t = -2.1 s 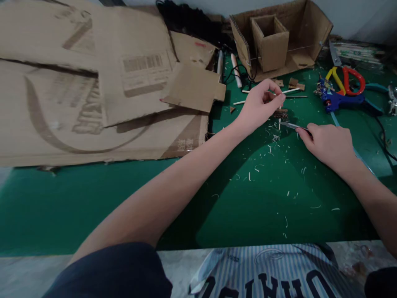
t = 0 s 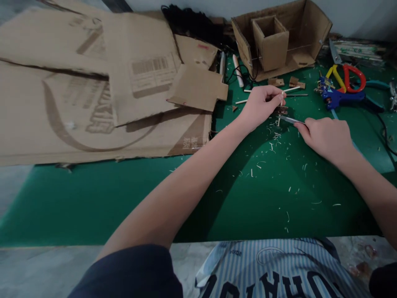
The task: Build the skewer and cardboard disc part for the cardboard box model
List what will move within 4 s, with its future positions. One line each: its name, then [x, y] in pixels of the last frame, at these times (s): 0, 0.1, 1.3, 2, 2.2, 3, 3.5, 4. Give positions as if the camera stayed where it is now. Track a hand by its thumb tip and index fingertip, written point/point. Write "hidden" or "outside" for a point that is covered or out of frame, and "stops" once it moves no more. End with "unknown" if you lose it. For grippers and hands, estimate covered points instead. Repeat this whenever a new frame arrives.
metal craft knife: [296, 123] [295, 122] [292, 130] [295, 131] [298, 132] [297, 134] [293, 128] [293, 127]
right hand: [298, 124]/[309, 131] [297, 124]/[308, 131] [294, 134]/[306, 144] [299, 135]/[312, 144] [301, 135]/[315, 145] [301, 137]/[314, 147] [296, 132]/[307, 140] [295, 130]/[306, 138]

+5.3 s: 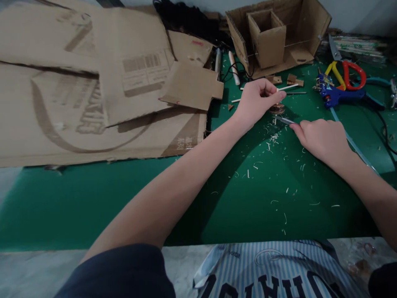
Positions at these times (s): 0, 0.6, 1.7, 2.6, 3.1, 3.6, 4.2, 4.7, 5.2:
metal craft knife: [292, 123] [293, 131] [296, 133] [292, 124] [292, 123] [293, 123] [291, 129] [291, 128] [295, 123]
right hand: [294, 126]/[306, 135] [296, 133]/[309, 144] [298, 133]/[312, 147] [294, 126]/[305, 134] [296, 126]/[307, 136] [295, 125]/[306, 133] [295, 131]/[306, 141] [294, 130]/[306, 139] [297, 125]/[309, 133]

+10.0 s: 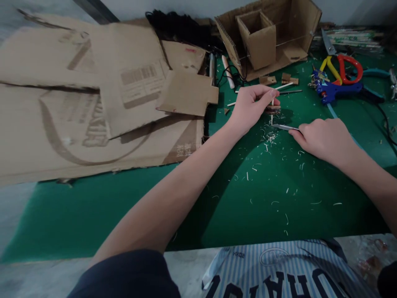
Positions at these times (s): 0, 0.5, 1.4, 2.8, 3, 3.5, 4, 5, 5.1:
wooden skewer with cardboard discs: [272, 109] [272, 109] [271, 102] [275, 94] [274, 102] [270, 107] stops
metal craft knife: [289, 128] [289, 129] [328, 98] [310, 101] [298, 121] [293, 119] [290, 116] [288, 120] [287, 124]
left hand: [280, 88]/[278, 97] [280, 88]/[279, 97] [276, 74]/[279, 89] [267, 82]/[267, 86] [269, 89]/[267, 94] [272, 94]/[272, 92] [272, 92]/[273, 89] [273, 91]/[269, 83] [272, 92]/[269, 85]
right hand: [292, 131]/[306, 140] [292, 130]/[305, 141] [323, 91]/[317, 117] [309, 108]/[306, 117] [302, 122]/[306, 130] [298, 119]/[307, 125] [292, 116]/[305, 119] [288, 122]/[302, 128] [288, 125]/[301, 132]

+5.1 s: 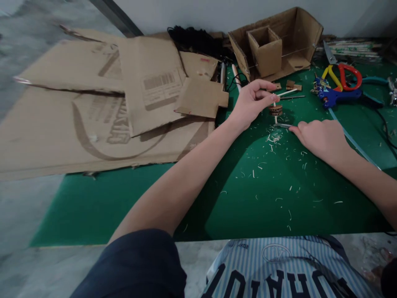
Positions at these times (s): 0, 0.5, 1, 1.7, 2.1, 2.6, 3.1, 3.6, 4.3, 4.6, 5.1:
left hand: [277, 97]/[274, 91] [278, 99]/[273, 97] [280, 101]/[275, 97] [281, 101]/[274, 99] [282, 101]/[277, 100] [279, 98]/[277, 98] [278, 97]/[274, 98] [279, 97]/[275, 98] [281, 98]/[276, 98] [281, 97]/[275, 99] [279, 99]/[279, 98]
right hand: [291, 128]/[303, 134] [292, 123]/[305, 130] [294, 124]/[305, 132] [294, 126]/[308, 132] [296, 130]/[307, 138] [294, 125]/[307, 131] [295, 135]/[307, 143] [294, 125]/[306, 132] [294, 126]/[306, 132] [294, 133]/[306, 142] [294, 128]/[305, 135]

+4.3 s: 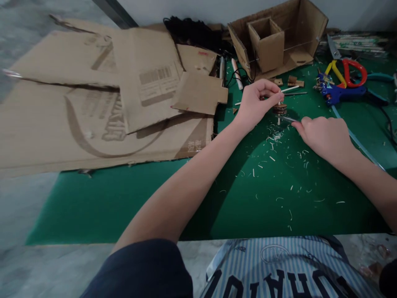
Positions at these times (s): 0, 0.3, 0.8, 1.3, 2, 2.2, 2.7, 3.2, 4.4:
metal craft knife: [294, 122] [293, 129] [294, 123] [295, 119] [295, 130] [298, 119] [295, 124] [294, 130] [294, 130]
right hand: [296, 123]/[308, 130] [296, 131]/[308, 140] [296, 125]/[307, 133] [297, 122]/[310, 126] [298, 131]/[310, 137] [300, 120]/[313, 124] [297, 128]/[308, 134] [298, 134]/[309, 144] [296, 134]/[307, 145]

